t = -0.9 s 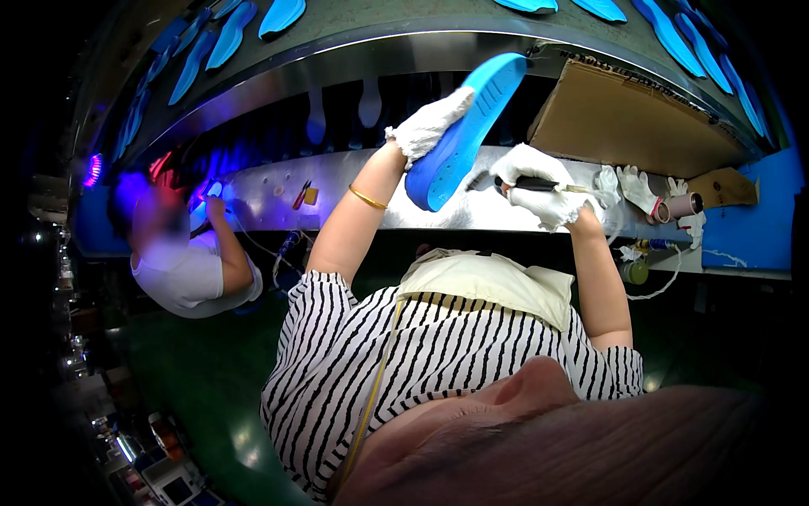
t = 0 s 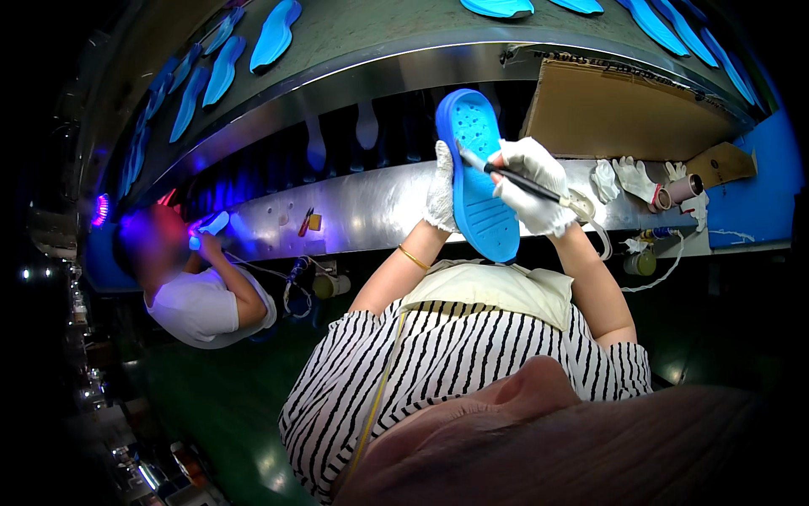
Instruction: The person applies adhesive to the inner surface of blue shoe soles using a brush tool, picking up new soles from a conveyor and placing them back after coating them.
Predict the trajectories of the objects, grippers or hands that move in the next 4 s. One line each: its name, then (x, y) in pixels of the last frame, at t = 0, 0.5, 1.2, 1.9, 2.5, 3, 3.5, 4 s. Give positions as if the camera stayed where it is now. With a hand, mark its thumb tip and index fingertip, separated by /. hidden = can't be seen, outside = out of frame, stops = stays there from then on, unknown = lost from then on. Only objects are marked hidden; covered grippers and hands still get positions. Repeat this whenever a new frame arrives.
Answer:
blue shoe sole: (478, 175) (458, 160) (461, 127) (440, 107) (457, 104) (493, 141) (503, 147) (488, 152)
black adhesive brush with hose: (518, 181) (509, 195) (507, 202) (505, 209) (515, 194) (509, 190) (522, 179) (555, 150)
left hand: (436, 142)/(488, 139) (408, 135)/(467, 125) (403, 140)/(476, 118) (383, 125)/(455, 95) (398, 100)/(470, 94) (459, 108)/(490, 130) (472, 115)/(503, 137) (452, 126)/(491, 134)
right hand: (500, 176)/(502, 161) (491, 202)/(491, 185) (496, 202)/(499, 193) (490, 211)/(488, 201) (498, 202)/(500, 190) (496, 207)/(489, 196) (511, 193)/(511, 182) (552, 148)/(554, 137)

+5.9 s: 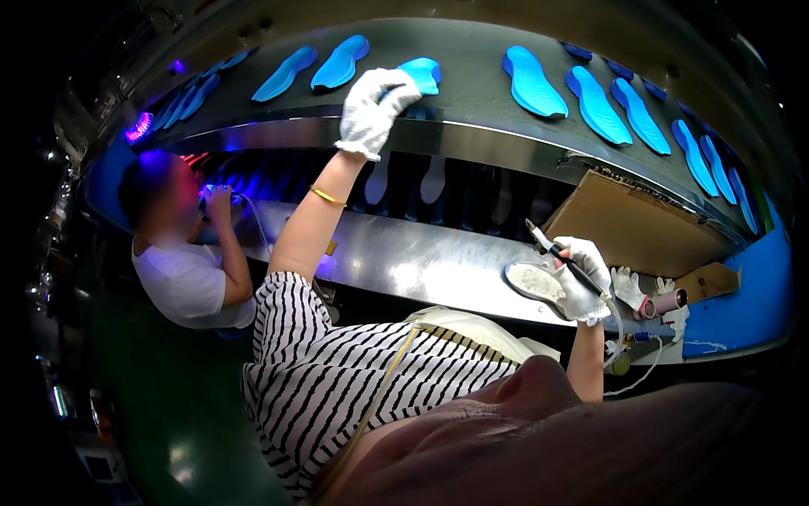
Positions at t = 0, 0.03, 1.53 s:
black adhesive brush with hose: (569, 263) (568, 262) (508, 239)
blue shoe sole: (410, 77) (405, 79) (477, 258)
left hand: (409, 91)/(407, 84) (396, 79)/(398, 77) (440, 217)/(476, 215)
right hand: (556, 262)/(563, 255) (556, 261)/(563, 254) (496, 244)/(502, 230)

